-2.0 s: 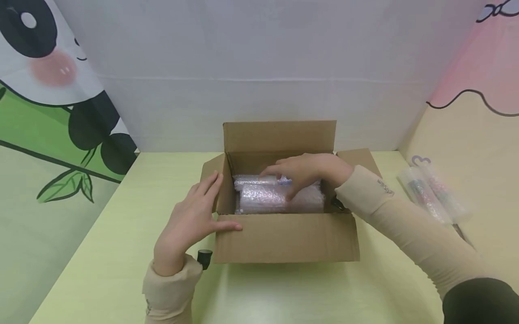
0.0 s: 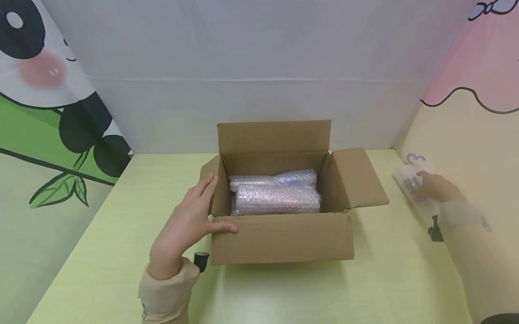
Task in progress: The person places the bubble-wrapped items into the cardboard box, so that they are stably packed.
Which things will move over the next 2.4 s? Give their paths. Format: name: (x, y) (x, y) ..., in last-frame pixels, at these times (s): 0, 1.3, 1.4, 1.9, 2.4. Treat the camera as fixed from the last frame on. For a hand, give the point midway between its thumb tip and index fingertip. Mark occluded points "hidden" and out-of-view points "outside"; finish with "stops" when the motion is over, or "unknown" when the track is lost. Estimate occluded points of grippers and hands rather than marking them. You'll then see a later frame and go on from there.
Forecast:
bubble-wrapped roll with dark and pink contents: (431, 192) (423, 181) (420, 177) (407, 140) (337, 126)
right hand: (405, 183) (405, 170) (405, 166) (391, 133) (329, 125)

